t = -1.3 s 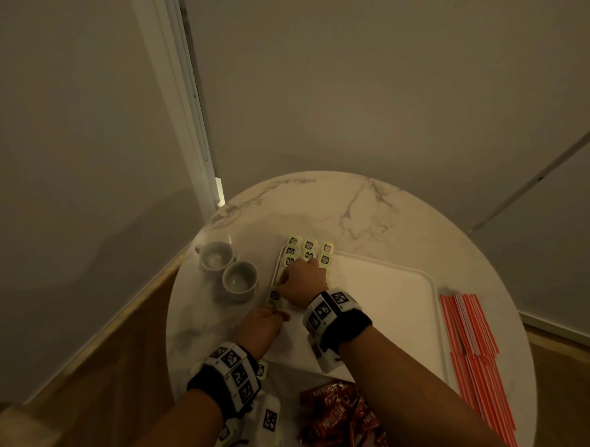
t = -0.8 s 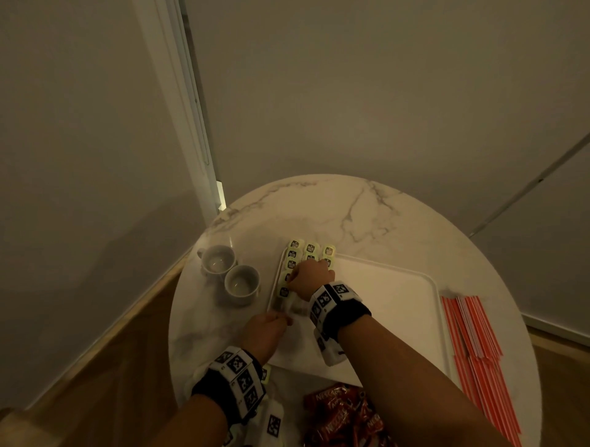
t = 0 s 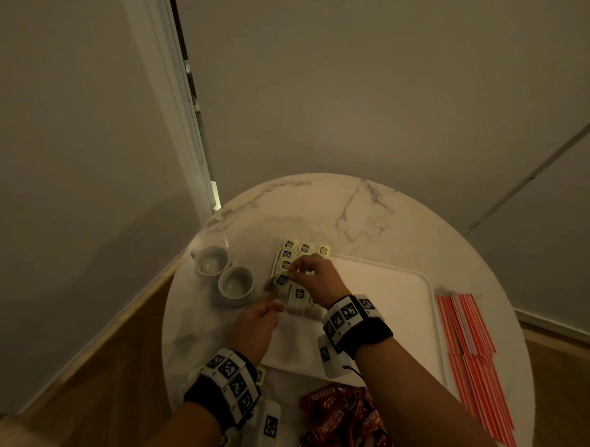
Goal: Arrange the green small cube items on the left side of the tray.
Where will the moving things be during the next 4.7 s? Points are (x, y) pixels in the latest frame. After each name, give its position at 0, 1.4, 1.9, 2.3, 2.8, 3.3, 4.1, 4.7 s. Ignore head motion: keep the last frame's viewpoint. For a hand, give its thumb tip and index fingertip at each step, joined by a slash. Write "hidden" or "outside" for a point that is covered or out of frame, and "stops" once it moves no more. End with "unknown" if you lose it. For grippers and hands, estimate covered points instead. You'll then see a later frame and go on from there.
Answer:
green-tagged tea bag: (277, 282) (281, 292) (274, 307) (279, 294) stops
left hand: (277, 314)/(287, 310) (267, 303)/(270, 293) (269, 324)/(265, 309) (277, 328)/(283, 314) (280, 327)/(283, 318) (226, 339)/(230, 335) (253, 355)/(246, 364) (324, 325)/(324, 311)
right hand: (289, 275)/(287, 273) (291, 276)/(291, 278) (282, 292)/(284, 294) (288, 278)/(284, 279) (289, 277)/(285, 278) (308, 320)/(306, 321) (315, 379)/(310, 374) (349, 312)/(349, 320)

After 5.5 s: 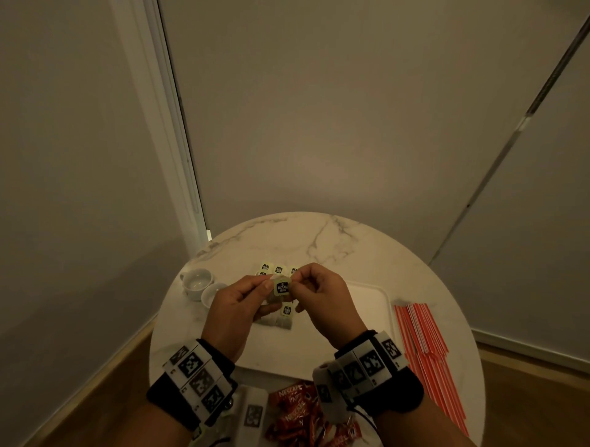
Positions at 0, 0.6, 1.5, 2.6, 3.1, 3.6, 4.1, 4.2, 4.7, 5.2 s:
green-tagged tea bag: (280, 288) (279, 292) (261, 315) (252, 319) stops
green-tagged tea bag: hidden hidden hidden hidden hidden (240, 347) (261, 305) (264, 305) (264, 305) (268, 309)
left hand: (265, 283)/(277, 277) (271, 282)/(284, 281) (257, 309)/(257, 312) (239, 344)/(248, 336) (228, 310)/(236, 306) (225, 326)/(228, 317) (257, 302)/(266, 299) (254, 299)/(265, 297) (250, 299)/(259, 297) (268, 294)/(274, 293)
right hand: (293, 285)/(290, 285) (282, 275)/(284, 276) (267, 323)/(265, 322) (256, 328)/(256, 330) (233, 369)/(234, 360) (242, 339)/(243, 345) (266, 296)/(266, 308) (275, 300)/(277, 304) (279, 300)/(279, 302) (285, 282)/(279, 279)

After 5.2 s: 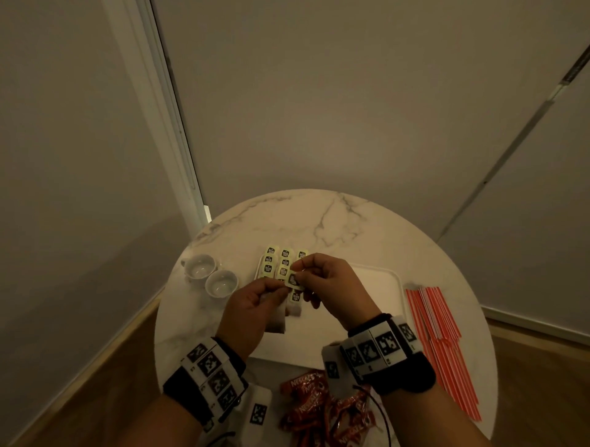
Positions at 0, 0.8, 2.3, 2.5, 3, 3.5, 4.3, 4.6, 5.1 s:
green-tagged tea bag: (281, 304) (267, 307) (286, 306) (273, 299) (286, 308) (290, 318) (299, 318) (293, 327) (295, 315)
left hand: (281, 289)/(288, 288) (274, 295)/(281, 289) (282, 288)/(293, 308) (262, 272)/(291, 278) (287, 292)/(291, 288) (290, 305)/(290, 307) (293, 296)/(307, 298) (290, 295)/(297, 295) (288, 302)/(296, 308)
right hand: (299, 276)/(293, 273) (333, 281)/(330, 283) (292, 298)/(295, 300) (282, 344)/(283, 346) (297, 326)/(297, 321) (296, 284)/(296, 281) (302, 309)/(301, 310) (297, 328)/(285, 318) (303, 290)/(286, 289)

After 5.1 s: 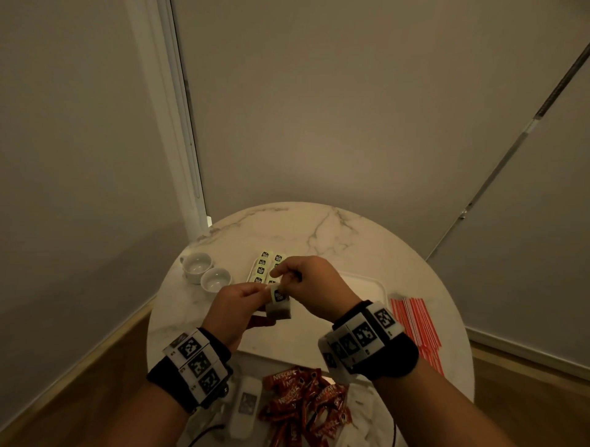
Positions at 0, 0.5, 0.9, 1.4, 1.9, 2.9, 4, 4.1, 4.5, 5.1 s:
green-tagged tea bag: (278, 301) (267, 314) (256, 326) (261, 313) (265, 310) stops
green-tagged tea bag: hidden hidden hidden hidden hidden hidden (264, 322) (266, 322) (275, 303) (283, 308)
left hand: (273, 289)/(280, 296) (269, 311)/(274, 313) (255, 326)/(260, 332) (251, 326)/(252, 314) (256, 329)/(264, 323) (200, 334)/(198, 320) (260, 329)/(261, 324) (263, 324)/(270, 317) (270, 304)/(275, 306) (261, 333)/(263, 328)
right hand: (287, 279)/(272, 277) (270, 299)/(272, 306) (262, 315)/(262, 314) (270, 307)/(267, 310) (272, 300)/(273, 302) (271, 318)/(272, 325) (266, 314)/(252, 321) (269, 328)/(258, 322) (276, 318)/(275, 303) (282, 329)/(290, 324)

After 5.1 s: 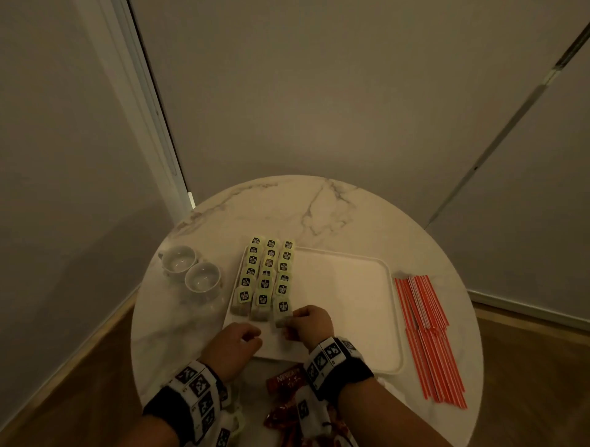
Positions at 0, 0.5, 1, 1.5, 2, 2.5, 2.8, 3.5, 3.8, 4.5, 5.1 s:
green-tagged tea bag: (221, 395) (221, 395) (221, 395) (221, 395) (220, 396) (222, 381) (236, 338) (238, 314) stops
green-tagged tea bag: hidden hidden hidden (199, 364) (199, 364) (199, 364) (199, 364) (188, 358) (206, 338) (247, 306) (253, 287)
left hand: (259, 336)/(261, 327) (276, 336)/(281, 315) (276, 338)/(275, 319) (196, 346)/(193, 333) (187, 380)/(171, 355) (174, 382)/(170, 380) (195, 381)/(186, 366) (190, 364)/(183, 363) (205, 341)/(208, 335) (246, 305)/(251, 301) (242, 278)/(249, 275)
right hand: (282, 326)/(291, 319) (278, 317)/(286, 315) (282, 319)/(287, 313) (268, 324)/(268, 322) (224, 391)/(230, 371) (231, 373)/(230, 367) (245, 336)/(245, 337) (246, 305)/(245, 309) (249, 301)/(250, 301) (250, 291)/(252, 297) (262, 300)/(256, 300)

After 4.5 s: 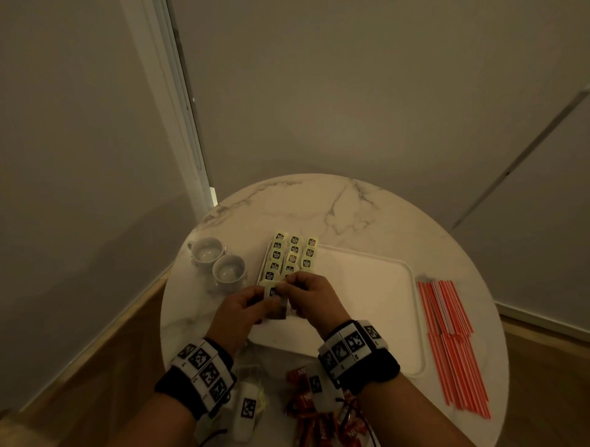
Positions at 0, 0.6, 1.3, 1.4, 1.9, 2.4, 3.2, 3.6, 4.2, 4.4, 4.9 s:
green-tagged tea bag: (275, 299) (281, 280) (278, 285) (278, 287) (279, 308) (284, 311) stops
left hand: (275, 298)/(279, 294) (272, 271)/(279, 269) (272, 277)/(276, 280) (271, 279)/(275, 281) (269, 306)/(269, 294) (259, 335)/(272, 309) (258, 337)/(270, 309) (258, 338)/(265, 319) (235, 380)/(256, 353) (246, 388)/(266, 375) (241, 385)/(245, 378)
right hand: (278, 284)/(281, 289) (290, 293)/(284, 293) (283, 301)/(276, 305) (283, 303)/(277, 305) (288, 320)/(283, 318) (283, 324)/(288, 324) (275, 320)/(283, 318) (273, 319)/(281, 313) (252, 390)/(261, 378) (252, 402)/(264, 387) (248, 403)/(263, 385)

